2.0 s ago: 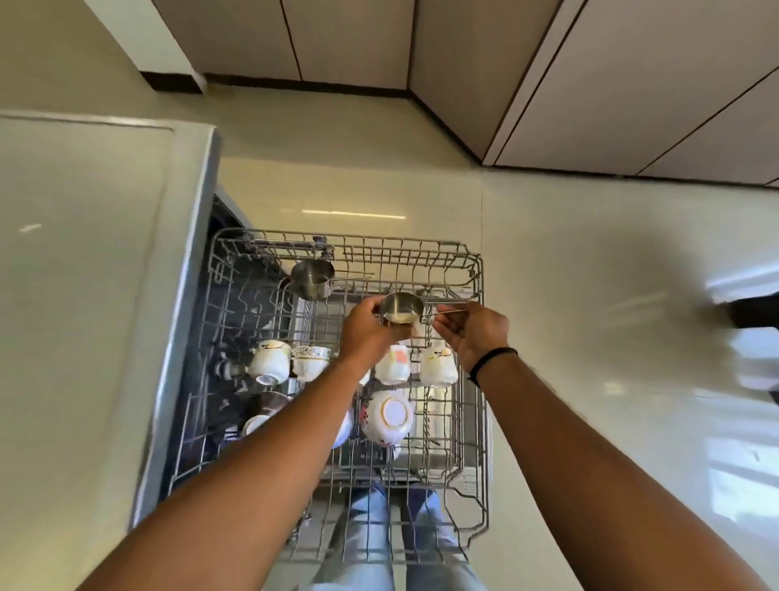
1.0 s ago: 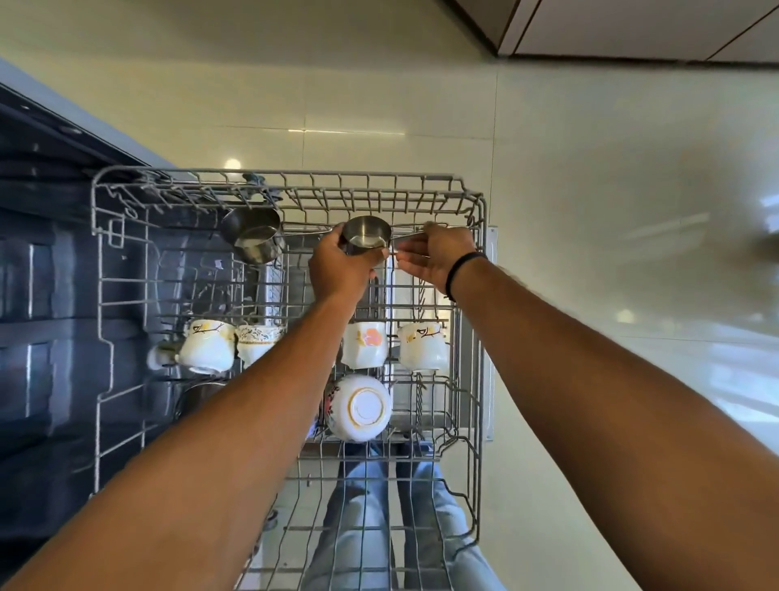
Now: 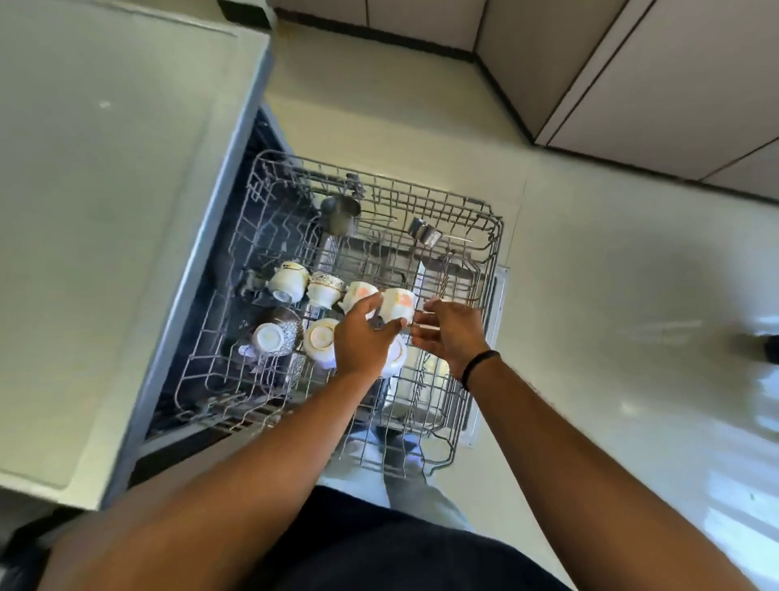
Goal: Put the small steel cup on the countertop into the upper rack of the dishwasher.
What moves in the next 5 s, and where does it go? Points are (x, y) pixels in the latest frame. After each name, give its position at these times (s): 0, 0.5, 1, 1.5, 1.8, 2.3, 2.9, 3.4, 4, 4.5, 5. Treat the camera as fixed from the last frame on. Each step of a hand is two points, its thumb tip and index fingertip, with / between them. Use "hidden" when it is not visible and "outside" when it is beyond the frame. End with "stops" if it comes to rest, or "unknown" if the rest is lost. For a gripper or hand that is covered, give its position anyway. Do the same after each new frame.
left hand: (405, 319)/(382, 299) (309, 334)/(300, 327) (78, 461)/(66, 465) outside outside outside (394, 461)/(391, 451) (427, 398)/(427, 396) (482, 407)/(473, 407) (466, 383)/(463, 383) (459, 389)/(454, 386)
right hand: (428, 303)/(422, 309) (359, 316)/(352, 323) (103, 423)/(113, 443) outside outside (335, 532)/(339, 553) (416, 386)/(420, 397) (449, 305)/(469, 324) (482, 346)/(474, 329) (473, 366)/(474, 349) (460, 364)/(470, 346)

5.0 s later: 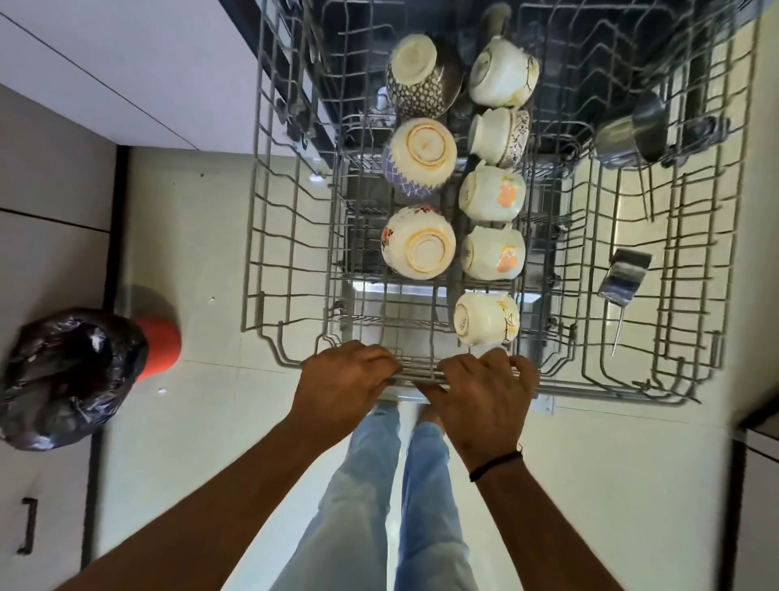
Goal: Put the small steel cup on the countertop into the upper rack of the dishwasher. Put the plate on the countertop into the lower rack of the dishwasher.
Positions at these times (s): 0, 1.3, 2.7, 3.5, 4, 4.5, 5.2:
grey wire upper dishwasher rack: (487, 195) (499, 14) outside outside outside outside outside
left hand: (391, 372)/(393, 363) (420, 160)/(414, 162) outside outside (426, 68)/(423, 5) (423, 149)/(398, 93) unknown
right hand: (427, 368)/(455, 380) (434, 165)/(472, 173) (444, 21)/(496, 9) (449, 9)/outside (487, 51)/outside outside unknown

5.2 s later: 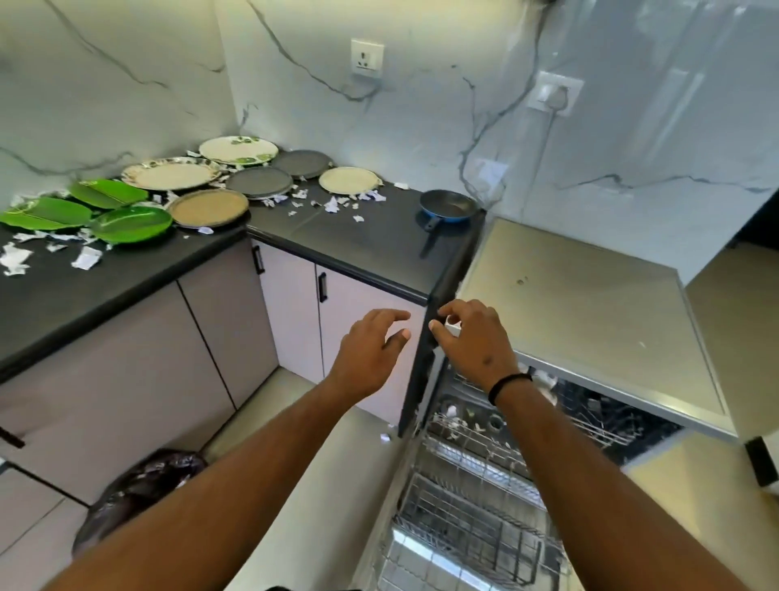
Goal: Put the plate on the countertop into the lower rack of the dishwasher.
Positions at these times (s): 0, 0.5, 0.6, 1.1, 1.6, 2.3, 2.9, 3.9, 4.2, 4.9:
tan speckled plate: (208, 208) (208, 208) (208, 208) (208, 208) (208, 208) (206, 210) (208, 211) (338, 215) (388, 264) (440, 402)
left hand: (406, 328)/(406, 313) (265, 309)/(270, 297) (260, 305)/(265, 293) (266, 256)/(268, 251) (244, 208)/(242, 206) (202, 187)/(192, 183) (203, 196)/(192, 192) (316, 188)/(319, 191) (377, 228)/(379, 236) (432, 356)/(443, 351)
right hand: (431, 320)/(439, 315) (280, 307)/(292, 300) (267, 304)/(280, 297) (277, 249)/(284, 246) (249, 212)/(254, 213) (229, 194)/(239, 191) (232, 194)/(234, 193) (352, 201)/(356, 203) (392, 249)/(405, 254) (438, 414)/(446, 415)

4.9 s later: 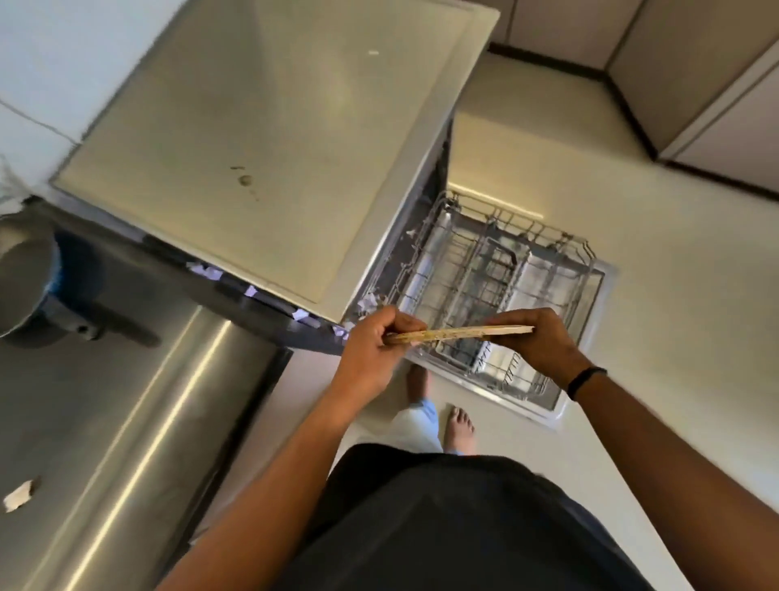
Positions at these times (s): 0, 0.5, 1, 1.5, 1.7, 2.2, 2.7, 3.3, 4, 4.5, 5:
tan speckled plate: (456, 333) (455, 345) (425, 338) (426, 334) (422, 333) (415, 328) (416, 334) (425, 343) (415, 336) stops
left hand: (412, 344)/(420, 330) (423, 335)/(437, 325) (392, 316)/(398, 314) (397, 309)/(389, 311) (396, 310)/(392, 311) (390, 309)/(383, 310) (397, 318)/(390, 322) (402, 330)/(406, 330) (394, 314)/(383, 317) (395, 312)/(386, 313) (377, 309)/(365, 323)
right hand: (489, 341)/(486, 329) (485, 346)/(486, 347) (456, 339)/(458, 348) (454, 346)/(451, 345) (451, 345)/(448, 344) (443, 339)/(443, 338) (447, 346)/(446, 344) (461, 343)/(453, 351) (448, 342)/(444, 343) stops

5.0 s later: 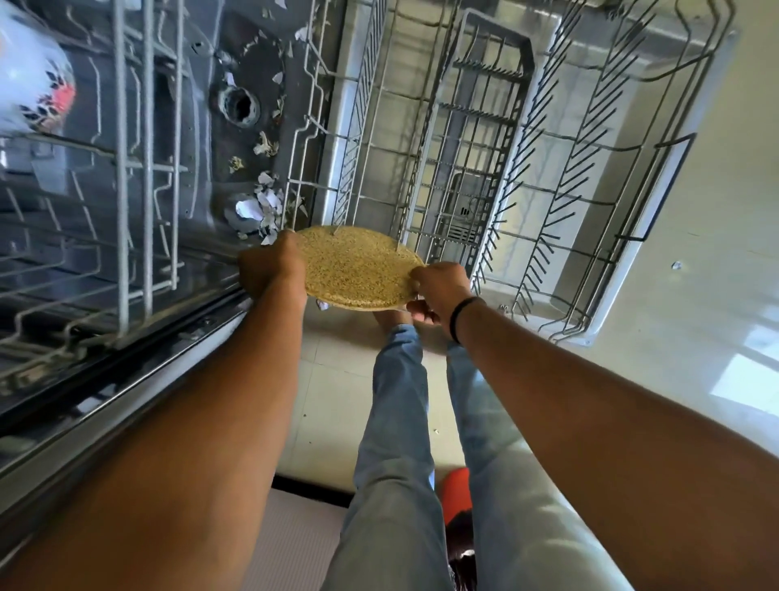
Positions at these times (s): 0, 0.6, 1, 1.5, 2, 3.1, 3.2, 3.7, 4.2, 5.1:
tan speckled plate: (354, 268) (350, 295) stops
left hand: (281, 237)/(275, 255) (293, 137)/(280, 133) unknown
right hand: (415, 283)/(412, 282) outside/(309, 12) unknown

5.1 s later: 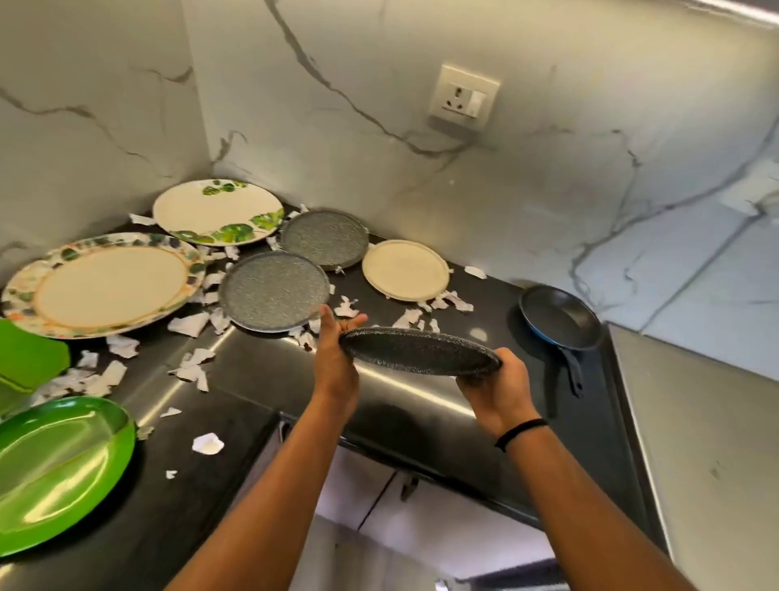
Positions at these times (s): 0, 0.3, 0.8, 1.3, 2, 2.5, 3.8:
grey speckled plate: (420, 352) (499, 426) outside outside outside outside outside
left hand: (326, 306)/(368, 324) (449, 359)/(463, 357) (662, 577)/(676, 571) outside outside outside outside
right hand: (483, 359)/(487, 364) (572, 465)/(554, 432) outside outside outside outside outside

